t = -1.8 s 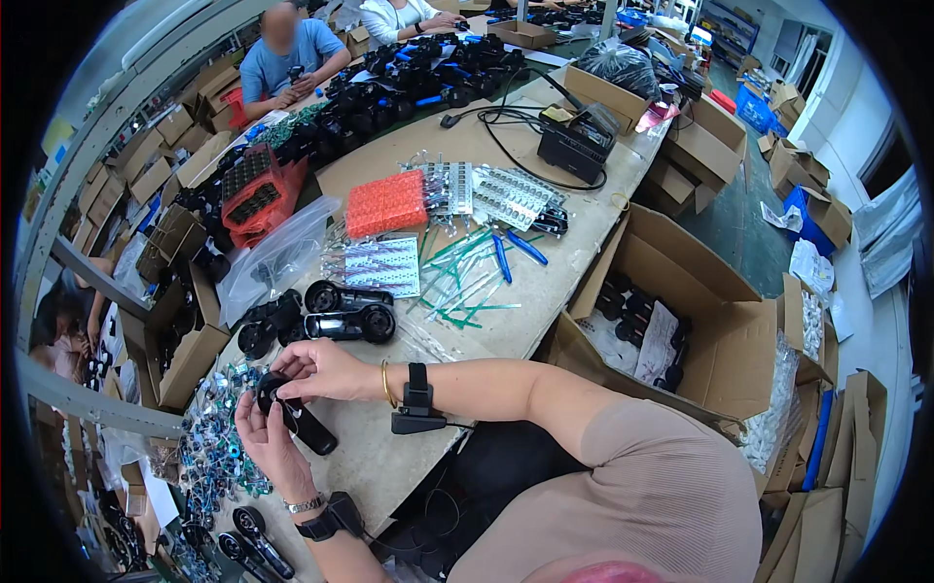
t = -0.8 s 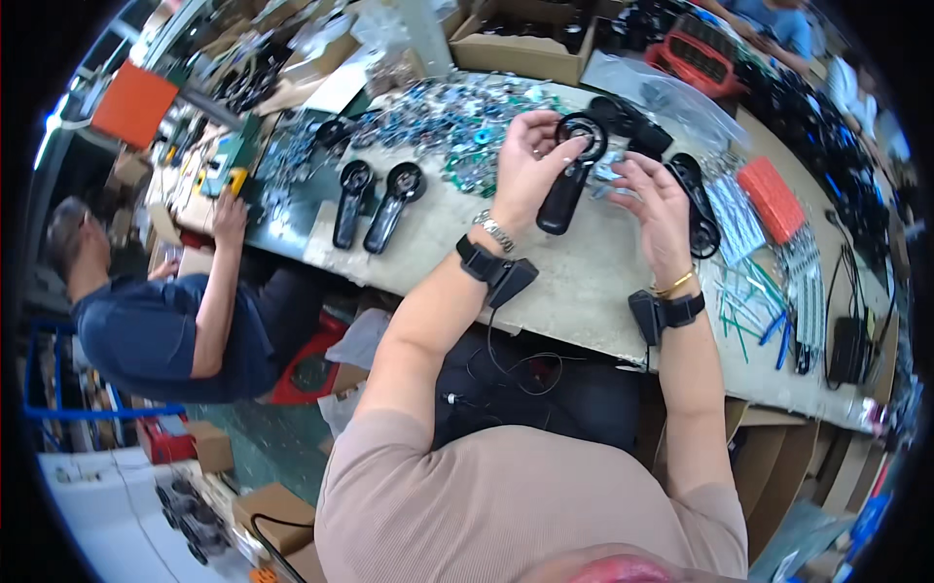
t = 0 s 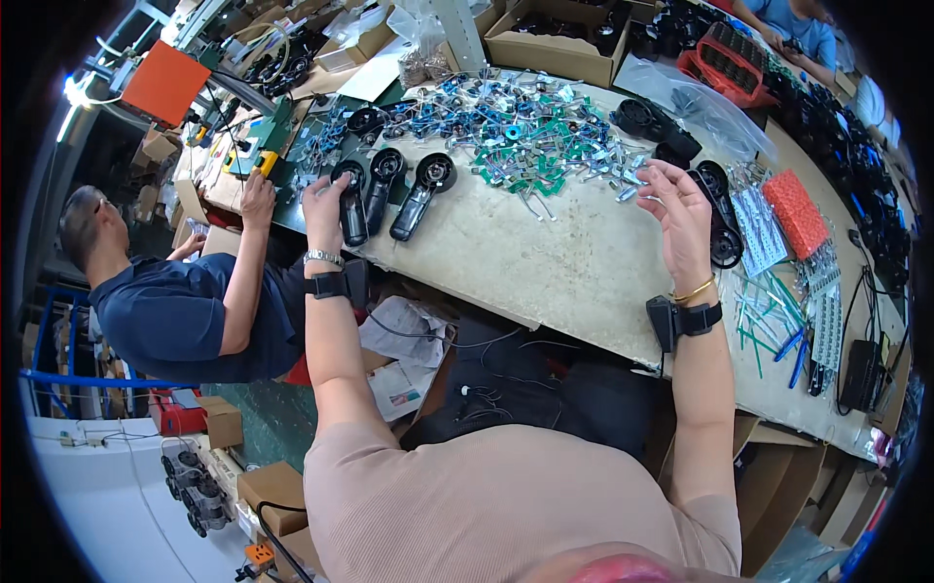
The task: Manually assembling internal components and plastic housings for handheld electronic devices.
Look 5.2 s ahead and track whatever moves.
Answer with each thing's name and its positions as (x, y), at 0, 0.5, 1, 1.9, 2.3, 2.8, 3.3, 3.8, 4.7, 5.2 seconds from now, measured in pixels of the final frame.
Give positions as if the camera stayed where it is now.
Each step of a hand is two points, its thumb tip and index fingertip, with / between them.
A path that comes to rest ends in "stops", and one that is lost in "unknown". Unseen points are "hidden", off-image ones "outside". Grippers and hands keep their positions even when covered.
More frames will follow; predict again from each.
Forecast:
black handheld fan housing: (352, 204) (415, 194) stops
black handheld fan housing: (719, 226) (719, 226) (719, 226) (719, 226) (719, 226) (719, 226) (703, 202) (685, 178) (657, 200) (633, 166)
small wired component with a silver-white tab: hidden hidden hidden (656, 160) (657, 164) (721, 163) (769, 189) (763, 180) (718, 170) (693, 166)
left hand: (346, 175)/(333, 177) (347, 151)/(336, 144) (602, 181)/(598, 167) (583, 130)/(584, 135) (610, 156)/(609, 158) (623, 169)/(626, 153) (700, 230)/(723, 219) (670, 191)/(693, 167) (640, 164)/(669, 200) (630, 168)/(639, 167)
right hand: (657, 174)/(647, 163) (670, 166)/(662, 159) (688, 166)/(679, 159) (659, 168)/(654, 156) (656, 169)/(651, 156) (720, 167)/(716, 156) (767, 186)/(765, 174) (757, 178)/(761, 166) (711, 171)/(716, 165) (691, 168)/(695, 161)

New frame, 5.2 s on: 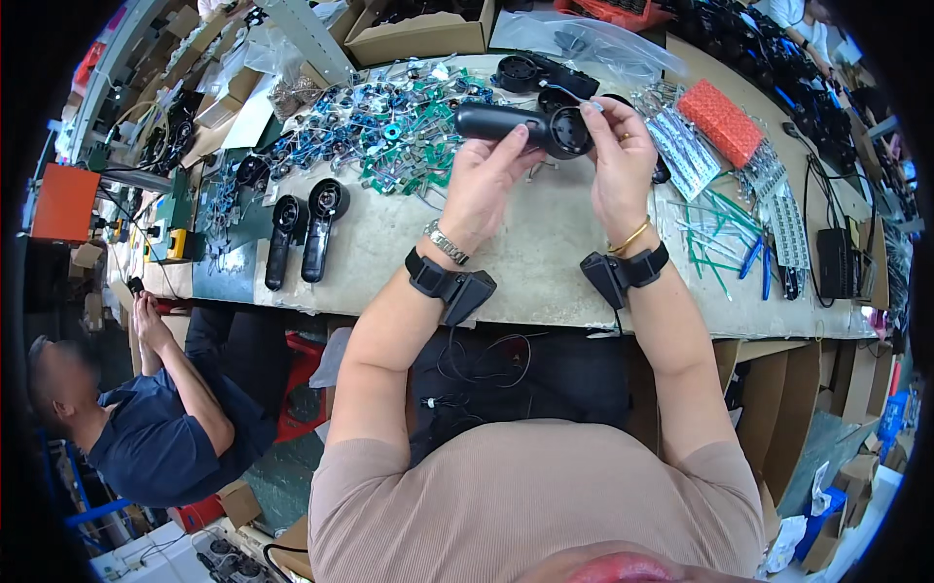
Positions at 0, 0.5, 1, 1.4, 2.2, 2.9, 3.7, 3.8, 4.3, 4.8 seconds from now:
black handheld fan housing: (522, 127) (483, 116) (478, 117) (468, 120) (472, 114) (490, 112) (494, 117) (501, 121) (512, 127) (508, 118)
small wired component with a silver-white tab: (593, 106) (564, 119) (552, 129) (536, 142) (529, 140) (531, 143) (536, 137) (547, 132) (564, 128) (553, 112)
left hand: (522, 129)/(533, 125) (476, 112)/(484, 111) (491, 121)/(484, 114) (492, 128)/(474, 112) (502, 130)/(473, 109) (507, 127)/(492, 106) (504, 127)/(499, 110) (499, 125)/(503, 110) (491, 118)/(508, 114) (498, 128)/(495, 115)
right hand: (590, 109)/(594, 100) (563, 123)/(568, 108) (554, 133)/(557, 122) (543, 146)/(544, 134) (535, 145)/(536, 132) (540, 136)/(534, 122) (550, 123)/(547, 108) (560, 120)/(555, 105) (573, 113)/(562, 101) (573, 109)/(563, 117)

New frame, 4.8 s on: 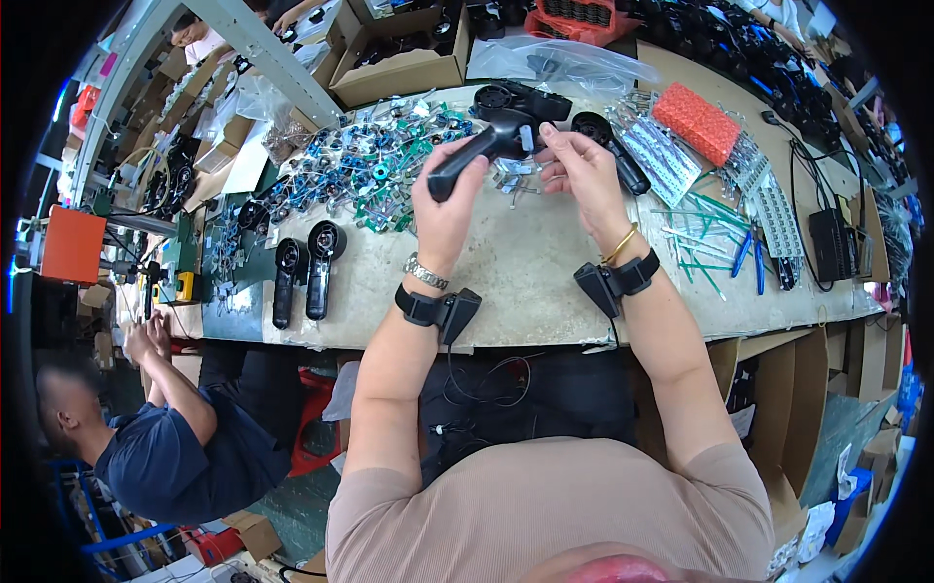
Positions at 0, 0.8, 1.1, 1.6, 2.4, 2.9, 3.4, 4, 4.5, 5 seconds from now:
black handheld fan housing: (483, 150) (516, 143) (502, 156) (507, 187) (505, 192) (502, 192) (495, 201) (496, 206) (496, 206) (505, 205)
small round green circuit board with wire: hidden hidden hidden (385, 167) (419, 175) (426, 148) (505, 159) (505, 168) stops
left hand: (475, 161)/(472, 148) (474, 190)/(468, 150) (380, 176)/(386, 163) (380, 174)/(381, 158) (420, 185)/(417, 162) (424, 151)/(421, 138) (494, 171)/(493, 158) (500, 169)/(495, 164) (499, 167)/(483, 148) (497, 173)/(489, 152)
right hand: (546, 133)/(539, 141) (561, 137)/(552, 128) (549, 141)/(541, 126) (535, 154)/(528, 134) (532, 153)/(529, 133) (528, 157)/(525, 135) (520, 161)/(515, 142) stops

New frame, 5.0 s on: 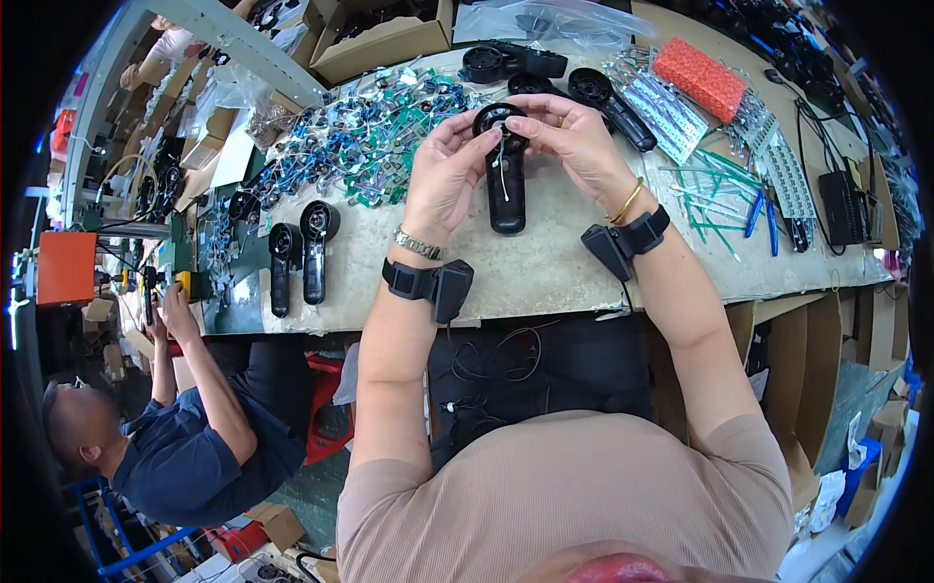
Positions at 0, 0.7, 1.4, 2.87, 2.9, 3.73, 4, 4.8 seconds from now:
black handheld fan housing: (505, 168) (509, 168) (513, 166) (511, 163) (504, 163) (375, 265) (361, 272) (360, 274)
small round green circuit board with wire: (502, 131) (503, 133) (503, 131) (511, 123) (506, 122) (374, 231) (355, 240) (356, 240)
left hand: (494, 134)/(484, 114) (488, 132)/(481, 115) (491, 131)/(487, 116) (494, 127)/(480, 108) (493, 127)/(478, 108) (366, 237)/(349, 224) (340, 244)/(332, 236) (351, 162)/(340, 158)

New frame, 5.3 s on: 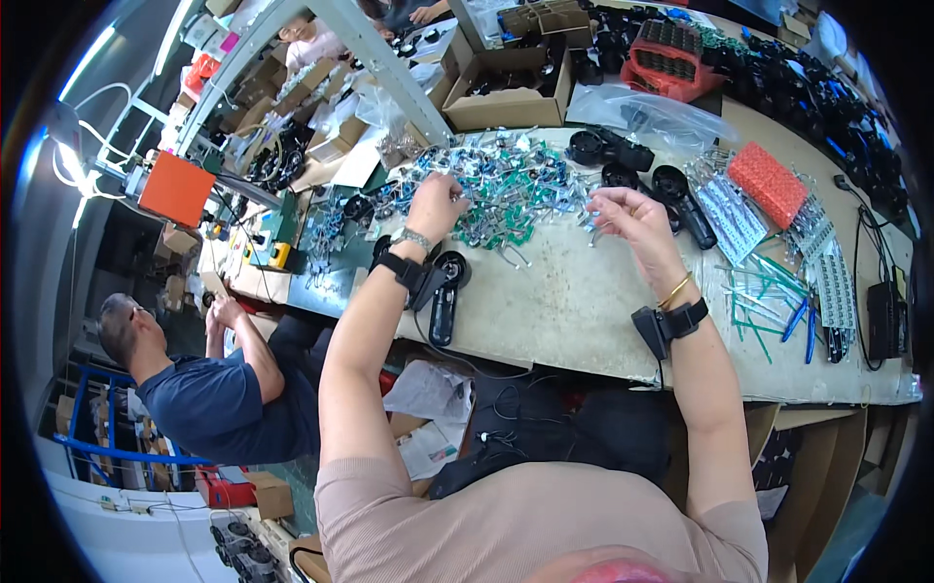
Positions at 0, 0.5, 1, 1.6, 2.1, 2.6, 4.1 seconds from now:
black handheld fan housing: (380, 269) (380, 269) (380, 269) (380, 269) (381, 269) (380, 270) (241, 280)
tiny wired electronic part: (464, 197) (405, 161) (341, 206) (377, 233) (389, 241) (389, 243) hidden
left hand: (465, 201)/(455, 190) (404, 167)/(400, 159) (336, 211)/(338, 203) (371, 236)/(373, 228) (383, 245)/(385, 234) (384, 247)/(387, 238) (389, 223)/(397, 208)

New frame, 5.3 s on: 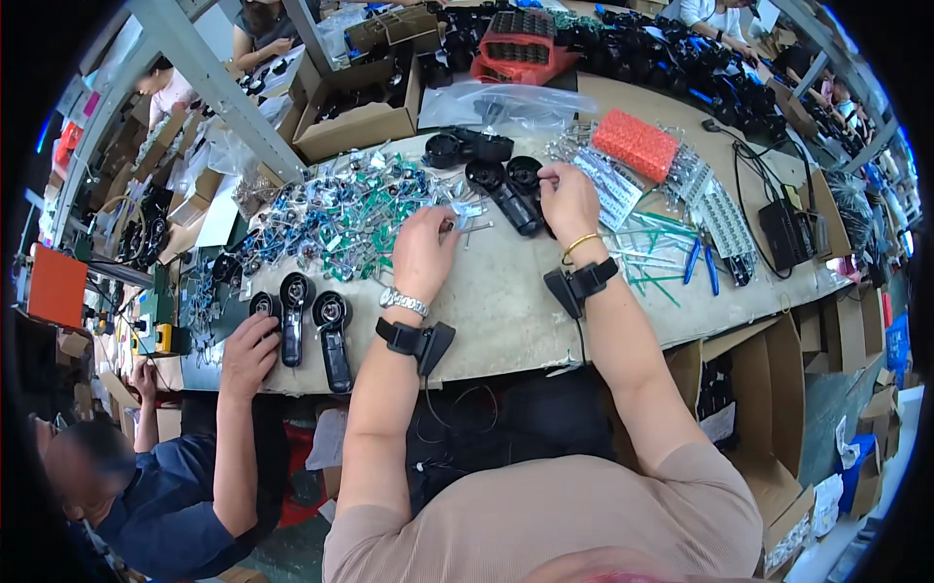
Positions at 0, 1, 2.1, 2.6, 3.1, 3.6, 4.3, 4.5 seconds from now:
black handheld fan housing: (536, 194) (530, 183) (530, 183) (530, 183) (530, 183) (532, 184) (458, 208) (429, 202)
small wired component with a silver-white tab: (461, 226) (466, 206) (488, 184) (487, 174) (517, 171) (539, 155) (490, 168) (493, 168)
left hand: (454, 232)/(449, 215) (446, 204)/(443, 194) (462, 212)/(462, 214) (461, 209)/(458, 210) (473, 223)/(471, 220) (474, 226)/(466, 199) (467, 223)/(450, 186) (452, 207)/(447, 187)
right hand: (542, 181)/(543, 178) (471, 210)/(460, 202) (491, 187)/(485, 177) (496, 175)/(492, 165) (521, 171)/(522, 167) (536, 156)/(534, 153) (498, 173)/(487, 167) (499, 173)/(490, 167)

